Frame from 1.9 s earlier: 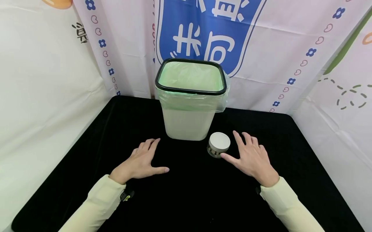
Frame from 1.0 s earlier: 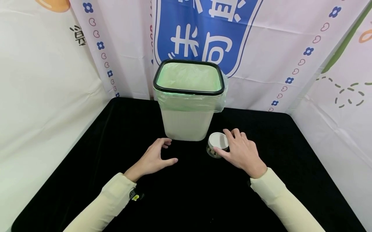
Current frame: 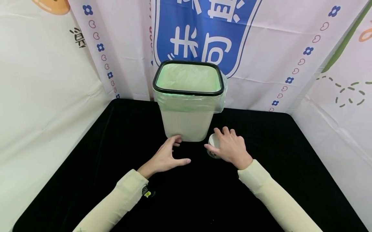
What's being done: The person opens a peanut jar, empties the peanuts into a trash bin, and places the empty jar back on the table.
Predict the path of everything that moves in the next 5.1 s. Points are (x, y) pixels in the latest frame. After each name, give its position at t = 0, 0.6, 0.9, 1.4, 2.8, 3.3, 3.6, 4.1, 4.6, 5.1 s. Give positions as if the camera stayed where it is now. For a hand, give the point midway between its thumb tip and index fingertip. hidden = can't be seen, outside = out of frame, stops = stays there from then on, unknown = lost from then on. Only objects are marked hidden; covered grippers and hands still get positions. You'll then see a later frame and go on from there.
clear peanut jar: (216, 148) (216, 148) (216, 149) (215, 148) (198, 145) hidden hidden hidden hidden hidden
white round jar lid: (219, 141) (219, 141) (219, 141) (218, 140) (201, 137) (197, 139) stops
left hand: (181, 147) (185, 147) (186, 145) (190, 146) (198, 143) stops
right hand: (206, 138) (205, 139) (205, 140) (204, 139) (189, 138) (185, 138) stops

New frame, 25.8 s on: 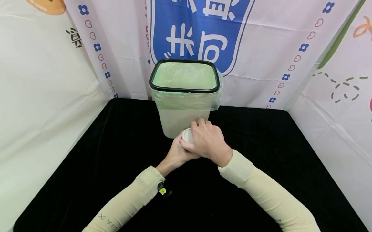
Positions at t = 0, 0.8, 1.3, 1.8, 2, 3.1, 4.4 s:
white round jar lid: (193, 136) (192, 137) (193, 137) (192, 137) (192, 137) (197, 130) (211, 134)
right hand: (185, 135) (184, 137) (184, 138) (184, 139) (184, 139) (189, 133) (203, 136)

